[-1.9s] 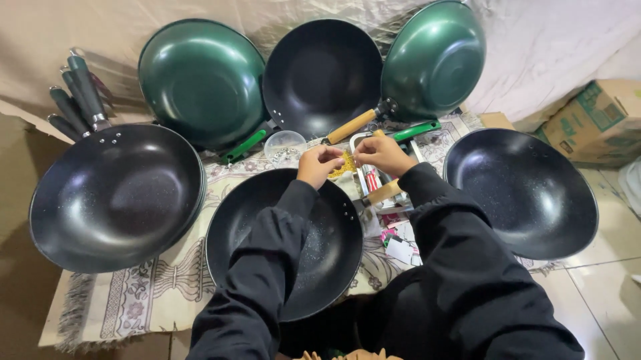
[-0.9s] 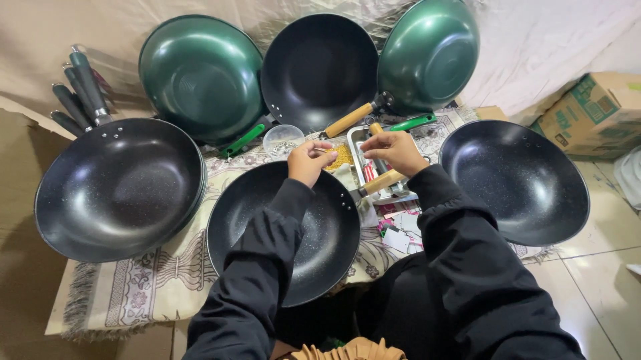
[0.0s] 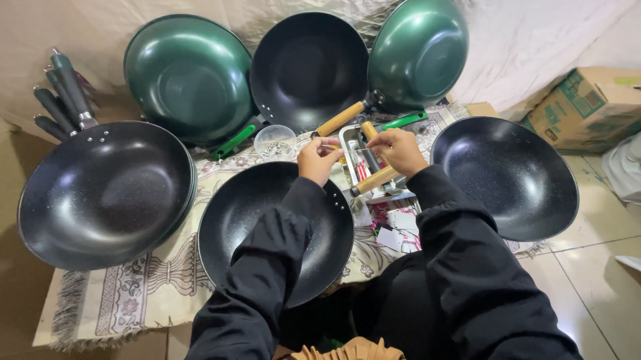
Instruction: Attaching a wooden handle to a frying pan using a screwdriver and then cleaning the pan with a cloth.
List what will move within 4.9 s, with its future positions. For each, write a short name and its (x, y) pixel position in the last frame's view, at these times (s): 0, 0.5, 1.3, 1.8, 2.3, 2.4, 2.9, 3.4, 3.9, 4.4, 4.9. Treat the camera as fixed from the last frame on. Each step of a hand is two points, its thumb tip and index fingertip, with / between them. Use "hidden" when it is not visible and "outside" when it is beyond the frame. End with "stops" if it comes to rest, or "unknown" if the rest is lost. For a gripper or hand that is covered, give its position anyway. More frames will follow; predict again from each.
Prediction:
pink and white paper tag: hidden hidden hidden hidden hidden hidden hidden hidden (382, 151) (358, 142) (345, 145)
thin white string: (354, 148) (367, 147) (374, 144) hidden hidden hidden hidden hidden hidden hidden hidden
left hand: (342, 151)/(337, 142) (370, 151)/(366, 141) (374, 146)/(371, 138) (371, 179)/(368, 177) (372, 173)/(369, 174) (374, 174)/(370, 172) (375, 174)/(372, 173) (376, 175)/(373, 175) (380, 147)/(376, 137) (355, 139)/(350, 130) (342, 138)/(342, 131)
right hand: (371, 149)/(368, 145) (369, 155)/(366, 146) (376, 148)/(378, 146) (379, 152)/(382, 151) (381, 158)/(382, 159) (381, 158)/(383, 158) (385, 157)/(385, 157) (386, 151)/(387, 151) (396, 125)/(399, 120) (368, 127)/(368, 125) (345, 141)/(347, 135)

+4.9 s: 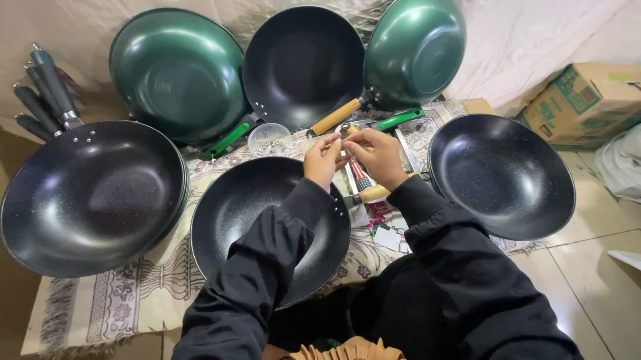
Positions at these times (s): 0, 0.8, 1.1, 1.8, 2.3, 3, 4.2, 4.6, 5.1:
left hand: (340, 140)/(340, 133) (342, 145)/(341, 133) (344, 143)/(344, 133) (344, 143)/(344, 135) (344, 146)/(343, 136) (339, 144)/(339, 142) (327, 136)/(324, 144) (334, 140)/(332, 147) (330, 136)/(330, 144)

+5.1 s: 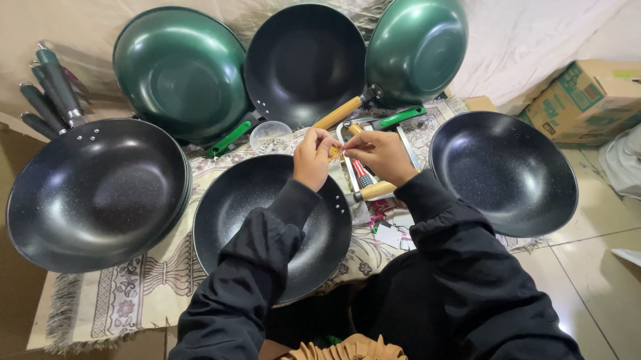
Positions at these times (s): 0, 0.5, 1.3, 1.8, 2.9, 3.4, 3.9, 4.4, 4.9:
black wok with light wooden handle: (272, 230) (272, 230) (272, 230) (270, 231) (247, 267) (249, 261) (249, 255) stops
pink and white paper tag: (342, 155) (341, 145) (349, 146) hidden hidden hidden (380, 145) stops
left hand: (331, 135)/(331, 143) (314, 133)/(318, 139) (351, 135)/(346, 140) (363, 198)/(342, 190) (329, 195)/(304, 202) (359, 162)/(351, 153) (372, 151)/(372, 140) (376, 147)/(375, 143) (377, 142)/(374, 142)
right hand: (345, 154)/(345, 146) (352, 146)/(349, 138) (350, 145)/(352, 140) (373, 137)/(377, 134) (389, 148)/(389, 150) (374, 153)/(374, 151) (376, 147)/(375, 143) stops

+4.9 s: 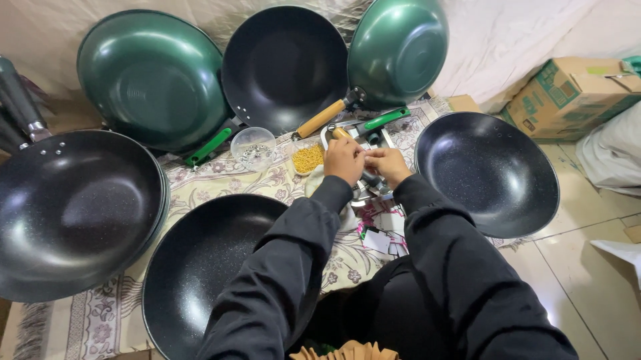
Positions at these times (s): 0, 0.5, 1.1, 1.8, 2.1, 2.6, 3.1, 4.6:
left hand: (364, 155)/(360, 154) (366, 151)/(360, 152) (364, 151)/(361, 150) (364, 153)/(364, 149) (363, 152)/(360, 141) (365, 154)/(361, 145) (363, 154)/(356, 144) (368, 159)/(362, 143)
right hand: (362, 160)/(362, 155) (371, 156)/(368, 146) (369, 159)/(369, 146) (366, 156)/(367, 146) (367, 157)/(365, 141) (366, 159)/(363, 139) (363, 154)/(366, 149) (367, 156)/(367, 149)

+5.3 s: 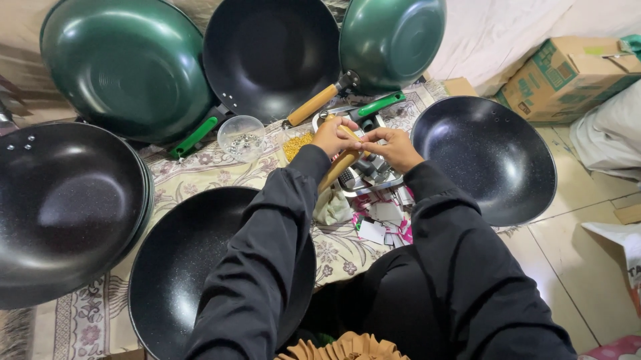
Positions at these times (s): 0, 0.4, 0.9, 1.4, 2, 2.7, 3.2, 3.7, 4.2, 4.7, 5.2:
left hand: (360, 148)/(357, 128) (363, 148)/(359, 127) (361, 149)/(358, 131) (360, 143)/(356, 126) (360, 144)/(357, 129) (359, 144)/(359, 131) (360, 146)/(361, 132) (361, 146)/(364, 132) (361, 145)/(363, 133) (361, 138)/(364, 133) (364, 141)/(360, 142)

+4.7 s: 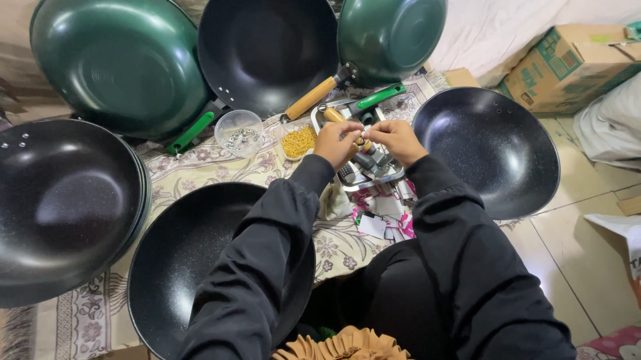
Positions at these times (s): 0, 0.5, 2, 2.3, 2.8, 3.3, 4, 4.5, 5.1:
black wok with light wooden handle: (221, 273) (221, 273) (227, 271) (230, 266) (241, 244) stops
pink and white paper tag: (366, 131) (364, 132) (363, 145) hidden hidden hidden hidden hidden hidden
pale grey cleaning cloth: (335, 201) (335, 201) (335, 201) (335, 201) (335, 201) (328, 197) (341, 149) (318, 168) (356, 132)
left hand: (361, 131)/(363, 127) (364, 135)/(360, 136) (334, 186)/(320, 169) (328, 187)/(316, 170) (332, 172)/(322, 154) (317, 185)/(315, 160) stops
right hand: (363, 135)/(363, 134) (363, 131)/(366, 131) (362, 156)/(346, 133) (351, 154)/(341, 143) (347, 168)/(349, 160) (340, 198)/(334, 182) (355, 142)/(352, 130) (327, 171)/(311, 150) (365, 127)/(354, 119)

